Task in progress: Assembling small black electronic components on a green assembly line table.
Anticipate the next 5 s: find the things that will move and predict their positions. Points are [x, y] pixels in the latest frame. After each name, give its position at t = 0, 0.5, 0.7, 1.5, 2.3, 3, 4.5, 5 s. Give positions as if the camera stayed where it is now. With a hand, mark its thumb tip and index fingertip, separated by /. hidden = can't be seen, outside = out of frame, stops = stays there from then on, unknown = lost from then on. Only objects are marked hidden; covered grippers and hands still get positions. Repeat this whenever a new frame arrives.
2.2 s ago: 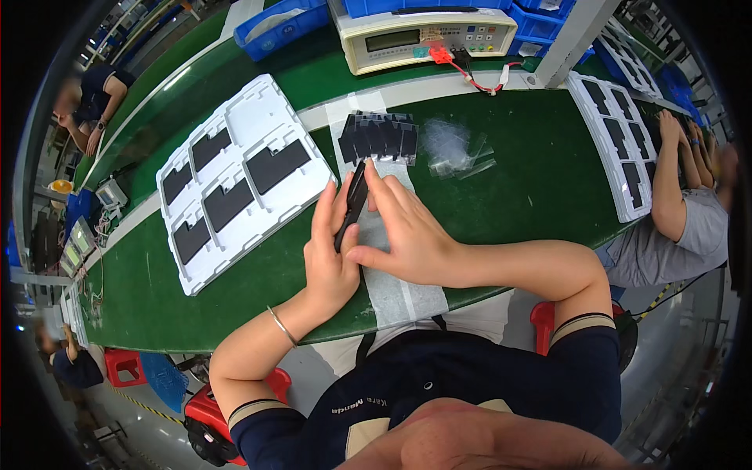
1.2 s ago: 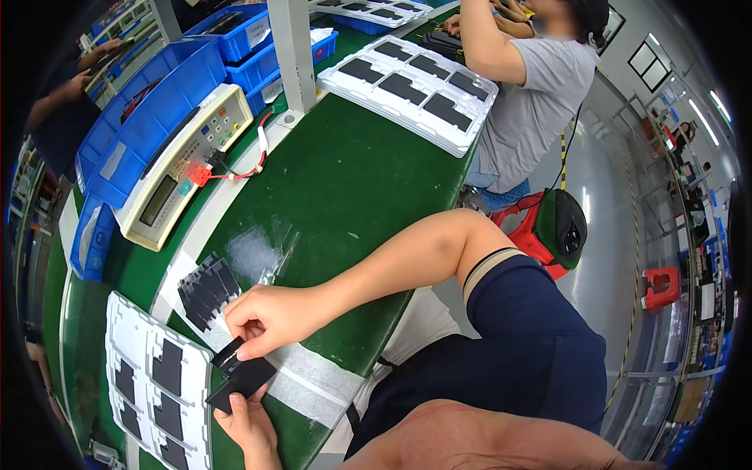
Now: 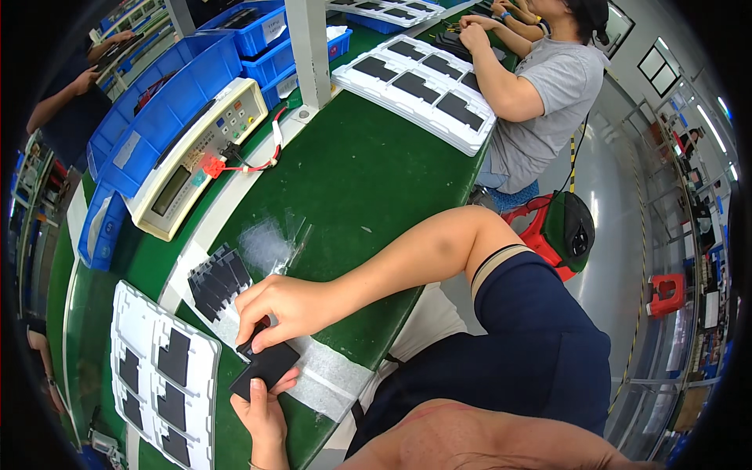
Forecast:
black L-shaped battery: [266, 367] [263, 366] [260, 363] [262, 363] [266, 363] [258, 360] [252, 372] [261, 367]
left hand: [252, 375]/[261, 358] [248, 371]/[260, 357] [241, 370]/[254, 356] [245, 373]/[254, 356] [253, 373]/[263, 361] [241, 377]/[252, 362] [245, 380]/[265, 365] [260, 369]/[277, 360]
right hand: [261, 351]/[249, 342] [260, 349]/[239, 345] [256, 345]/[236, 341] [253, 351]/[240, 339] [254, 343]/[259, 335] [237, 327]/[259, 330] [255, 332]/[267, 325] [264, 331]/[276, 322]

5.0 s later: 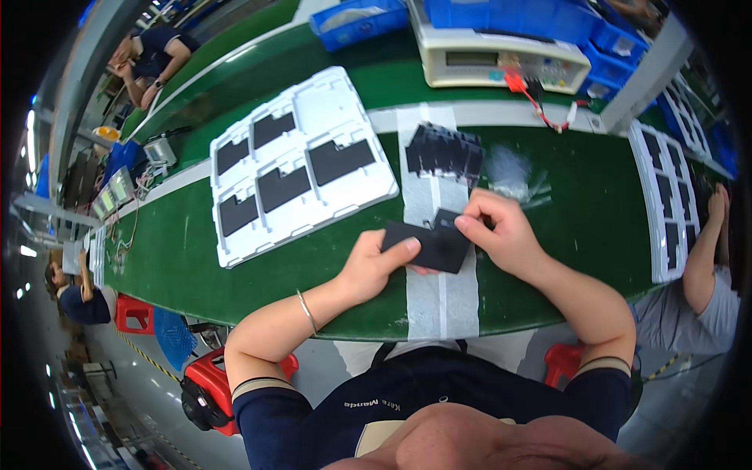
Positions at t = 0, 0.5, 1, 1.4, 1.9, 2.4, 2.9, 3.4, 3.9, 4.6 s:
black L-shaped battery: [432, 246] [437, 261] [347, 149] [319, 100] stops
clear sheet of black adhesive strips: [434, 153] [434, 153] [434, 153] [434, 153] [430, 152] [420, 134] [421, 253] [414, 256] [405, 266] [399, 266]
left hand: [417, 244]/[430, 251] [432, 255]/[440, 260] [340, 153]/[328, 174] [317, 112]/[310, 112] [421, 153]/[431, 124] [418, 151]/[414, 113] [423, 271]/[428, 246] [425, 266]/[429, 247] [426, 260]/[426, 254] [418, 265]/[419, 258]
right hand: [457, 225]/[469, 229] [453, 228]/[462, 235] [437, 235]/[436, 233] [420, 303]/[422, 296] [419, 307]/[420, 298] [424, 301]/[422, 295] [445, 233]/[455, 224] [435, 251]/[452, 237] [429, 257]/[448, 250] [432, 257]/[443, 257]

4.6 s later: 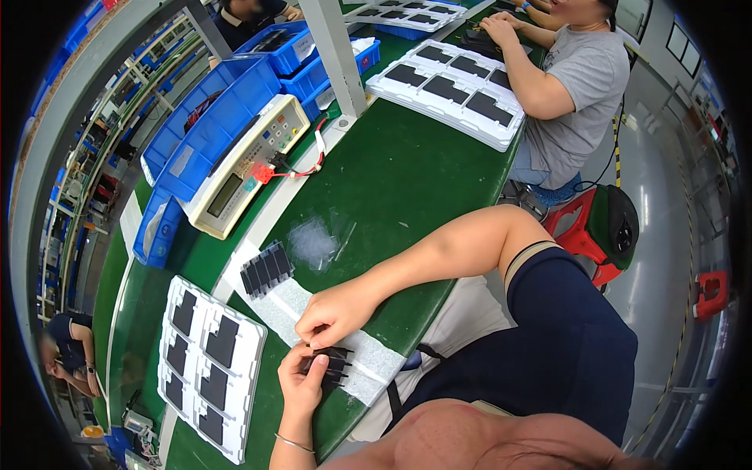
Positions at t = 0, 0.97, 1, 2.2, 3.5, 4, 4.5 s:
black L-shaped battery: [176, 355] [176, 355] [176, 355] [173, 357] [333, 336] [351, 340] [353, 338]
clear sheet of black adhesive strips: [328, 364] [321, 350] [321, 351] [307, 353] stops
left hand: [323, 358]/[319, 353] [307, 350]/[286, 324] [298, 348]/[279, 324] [170, 363]/[157, 361] [319, 352]/[337, 349] [339, 350]/[355, 363] [343, 347]/[358, 362]
right hand: [316, 348]/[325, 340] [315, 231]/[312, 219] [314, 230]/[310, 217] [312, 294]/[311, 289] [304, 306]/[304, 314] [312, 327]/[319, 328] [319, 334]/[323, 327]

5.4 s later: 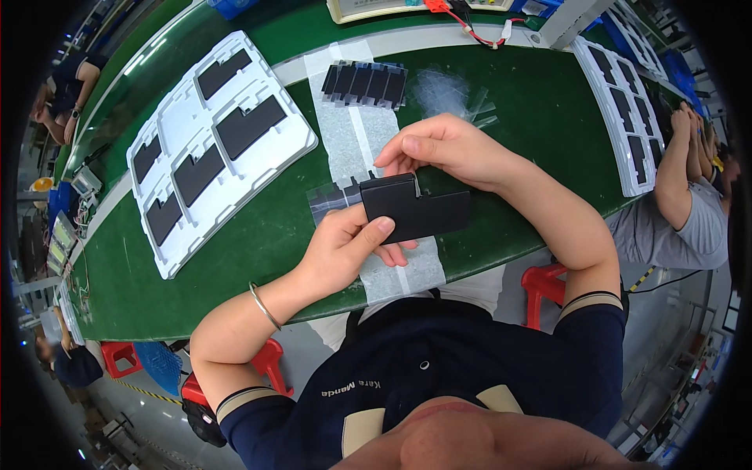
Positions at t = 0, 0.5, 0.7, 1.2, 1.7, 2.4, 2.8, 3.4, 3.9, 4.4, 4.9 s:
black L-shaped battery: [411, 210] [403, 206] [403, 207] [403, 206] [414, 223] [387, 190] [389, 196] [410, 175] [437, 195] [430, 212] [423, 217]
clear sheet of black adhesive strips: [337, 200] [337, 200] [337, 200] [337, 200] [337, 200] hidden hidden [354, 216] [357, 217] [359, 230] [354, 228]
left hand: [386, 218]/[404, 227] [382, 211]/[399, 223] [383, 208]/[400, 218] [381, 212]/[399, 223] [387, 228]/[406, 242] [371, 201]/[392, 206] [373, 206]/[394, 208] [357, 225]/[357, 199] [356, 268]/[368, 223] [357, 260]/[367, 231] [356, 251]/[367, 232]
right hand: [400, 141]/[381, 165] [400, 195]/[379, 162] [398, 193]/[378, 169] [403, 186]/[379, 167] [421, 174]/[355, 184] [402, 181]/[379, 141] [403, 182]/[386, 158] [438, 172]/[429, 147] [470, 252]/[435, 203] [461, 257]/[412, 193] [453, 263]/[406, 202]

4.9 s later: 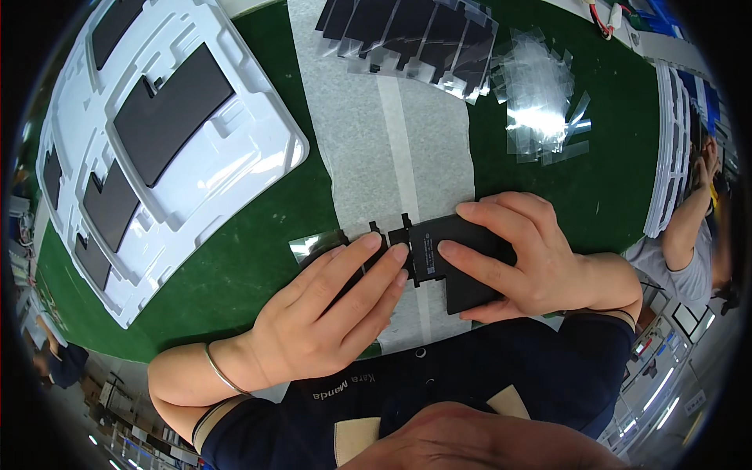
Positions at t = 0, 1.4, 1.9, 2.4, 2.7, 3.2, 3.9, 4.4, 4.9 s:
black L-shaped battery: [461, 255] [460, 254] [463, 253] [456, 274] [392, 262] [379, 306] [399, 289] [394, 281] [409, 259]
clear sheet of black adhesive strips: [358, 253] [358, 251] [366, 247] [480, 90] [413, 121] [493, 120] [427, 203] stops
left hand: [369, 304]/[386, 279] [367, 313]/[387, 274] [378, 306]/[411, 270] [367, 305]/[337, 303] [381, 273]/[307, 162] [360, 298]/[343, 299] [366, 293]/[308, 259] [377, 277]/[369, 273] [421, 308]/[402, 281]
right hand: [482, 308]/[449, 249] [472, 314]/[453, 245] [470, 300]/[446, 246] [483, 269]/[497, 202] [433, 248]/[446, 194] [548, 179]/[535, 194] [434, 283]/[449, 255] [427, 282]/[441, 258] [436, 273]/[459, 267]

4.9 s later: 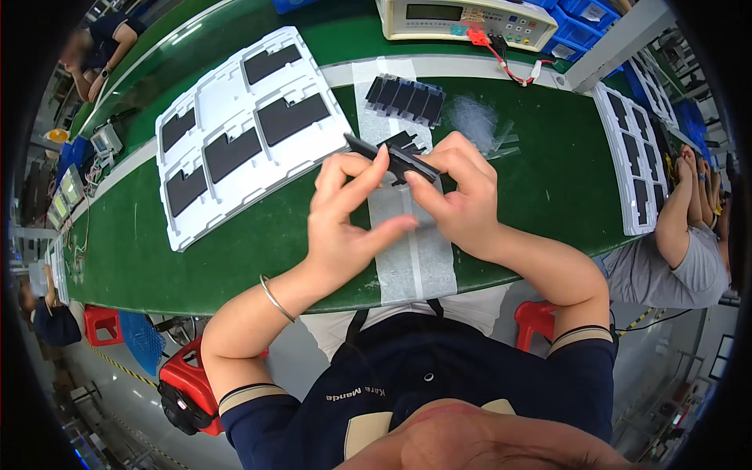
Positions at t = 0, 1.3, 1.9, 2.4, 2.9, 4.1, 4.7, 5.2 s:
black L-shaped battery: [394, 160] [400, 191] [400, 190] [400, 197] [404, 213] [398, 207] stops
left hand: [407, 222]/[388, 156] [390, 218]/[372, 153] [379, 205]/[359, 142] [382, 205]/[381, 165] [395, 218]/[397, 178] [384, 215]/[386, 189] [381, 200]/[384, 179] [374, 197]/[392, 198]
right hand: [410, 181]/[417, 167] [440, 174]/[445, 161] [434, 178]/[434, 150] [433, 185]/[434, 172] [425, 201]/[424, 183] [431, 185]/[436, 182] [431, 163]/[435, 181] [432, 176]/[429, 178]

